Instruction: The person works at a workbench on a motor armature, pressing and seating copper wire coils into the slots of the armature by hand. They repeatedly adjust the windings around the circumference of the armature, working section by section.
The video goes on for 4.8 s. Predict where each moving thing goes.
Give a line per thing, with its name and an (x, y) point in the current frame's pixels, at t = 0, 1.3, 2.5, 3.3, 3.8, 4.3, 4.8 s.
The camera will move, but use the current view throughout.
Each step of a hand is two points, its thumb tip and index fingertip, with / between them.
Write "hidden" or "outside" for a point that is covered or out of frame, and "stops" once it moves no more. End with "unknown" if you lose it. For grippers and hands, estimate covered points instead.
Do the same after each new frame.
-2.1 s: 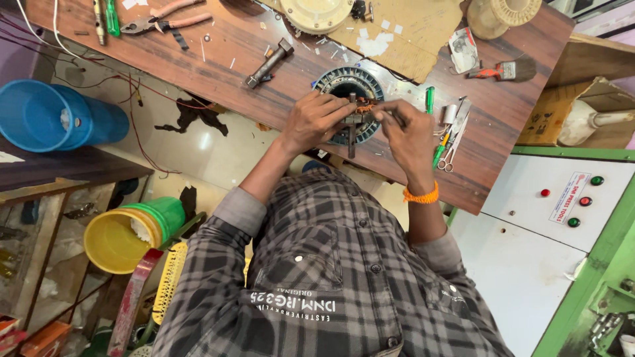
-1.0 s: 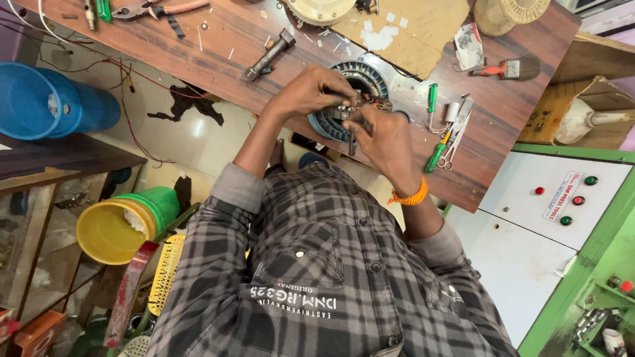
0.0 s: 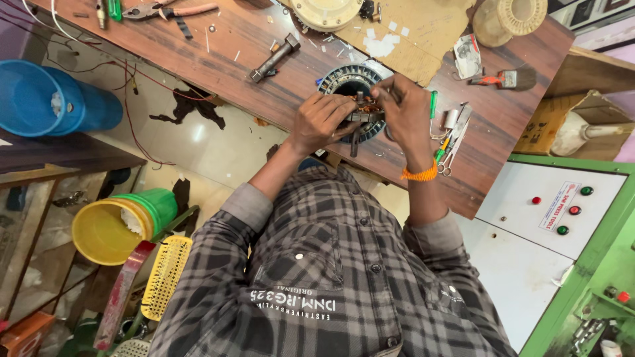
left hand: (357, 122)/(354, 102) (349, 130)/(356, 102) (367, 98)/(371, 84) (355, 129)/(356, 105) (352, 123)/(354, 102) (358, 107)/(345, 98) (342, 109)/(345, 105)
right hand: (376, 89)/(379, 90) (366, 150)/(367, 148) (368, 79)/(376, 76) (381, 156)/(383, 154) (380, 94)/(383, 95) (362, 71)/(369, 67) (349, 130)/(355, 125)

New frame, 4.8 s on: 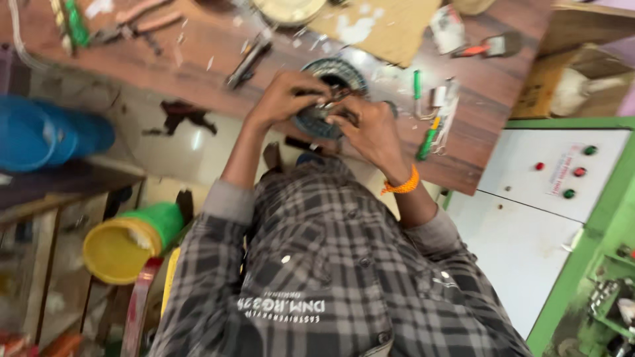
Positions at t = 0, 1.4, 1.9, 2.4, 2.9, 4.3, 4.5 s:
left hand: (322, 98)/(324, 93) (340, 93)/(325, 94) (326, 101)/(333, 92) (337, 123)/(333, 97) (337, 115)/(330, 96) (335, 130)/(332, 106) (340, 131)/(338, 106)
right hand: (331, 119)/(336, 114) (343, 59)/(348, 60) (330, 123)/(335, 118) (372, 136)/(371, 133) (353, 78)/(353, 78) (350, 153)/(348, 150) (376, 141)/(372, 140)

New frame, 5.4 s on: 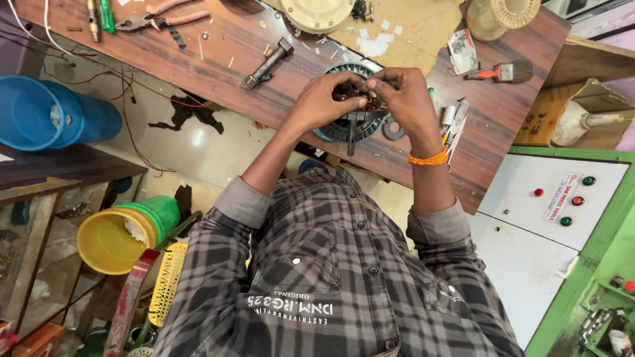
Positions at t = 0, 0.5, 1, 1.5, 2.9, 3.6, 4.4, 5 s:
copper-wound motor armature with steel shaft: (353, 112) (358, 112) (356, 110) (355, 110) (353, 97) (355, 111) stops
left hand: (362, 102)/(358, 93) (366, 103)/(365, 91) (351, 102)/(358, 94) (346, 103)/(356, 96) (360, 93)/(345, 87) (350, 104)/(358, 98) (355, 129)/(352, 98) (353, 124)/(355, 104)
right hand: (369, 83)/(367, 86) (379, 74)/(384, 76) (365, 109)/(369, 107) (349, 139)/(348, 135) (372, 79)/(363, 79) (356, 134)/(358, 133) (373, 147)/(365, 153) (377, 88)/(366, 101)

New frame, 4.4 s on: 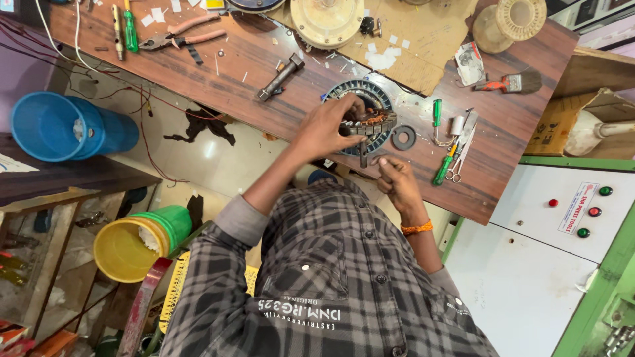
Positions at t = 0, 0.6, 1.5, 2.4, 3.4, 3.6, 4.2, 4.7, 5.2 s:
left hand: (364, 140)/(360, 111) (361, 135)/(364, 116) (354, 123)/(362, 117) (365, 139)/(363, 121) (353, 124)/(363, 118) (354, 126)/(362, 119) (355, 143)/(358, 126) (354, 134)/(357, 120) (359, 132)/(356, 118)
right hand: (382, 157)/(374, 163) (385, 101)/(374, 113) (358, 157)/(360, 161) (386, 126)/(377, 124) (360, 156)/(360, 152) (359, 158)/(357, 153) (402, 139)/(388, 144) (391, 123)/(378, 135) (397, 136)/(386, 143)

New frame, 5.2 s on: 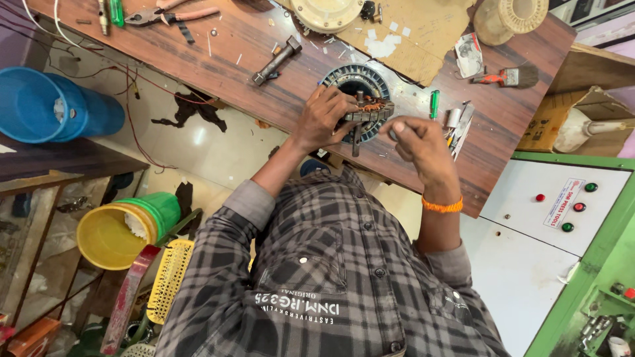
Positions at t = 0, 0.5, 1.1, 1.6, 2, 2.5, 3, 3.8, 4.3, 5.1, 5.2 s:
left hand: (356, 122)/(354, 108) (359, 126)/(351, 107) (370, 107)/(365, 101) (347, 114)/(352, 104) (346, 115)/(356, 104) (356, 133)/(355, 108) (352, 126)/(347, 109) (358, 113)/(345, 102) (344, 113)/(354, 106) (355, 133)/(357, 111) (356, 131)/(356, 110)
right hand: (396, 126)/(384, 134) (377, 88)/(370, 99) (379, 92)/(380, 103) (352, 159)/(352, 157) (352, 162)/(347, 167) (394, 152)/(388, 152) (370, 104)/(366, 106) (369, 83)/(364, 87) (358, 134)/(359, 131) (393, 145)/(383, 150) (392, 136)/(383, 141)

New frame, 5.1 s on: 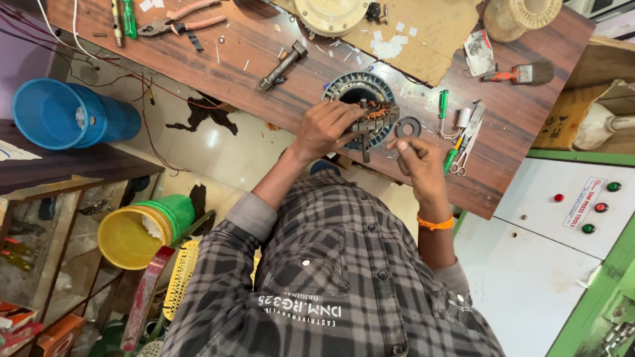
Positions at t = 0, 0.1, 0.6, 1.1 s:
left hand: (361, 133)/(362, 111) (362, 131)/(361, 110) (361, 127)/(359, 108) (373, 111)/(362, 98)
right hand: (399, 145)/(389, 150) (399, 135)/(389, 141) (382, 118)/(376, 125) (376, 99)/(372, 105)

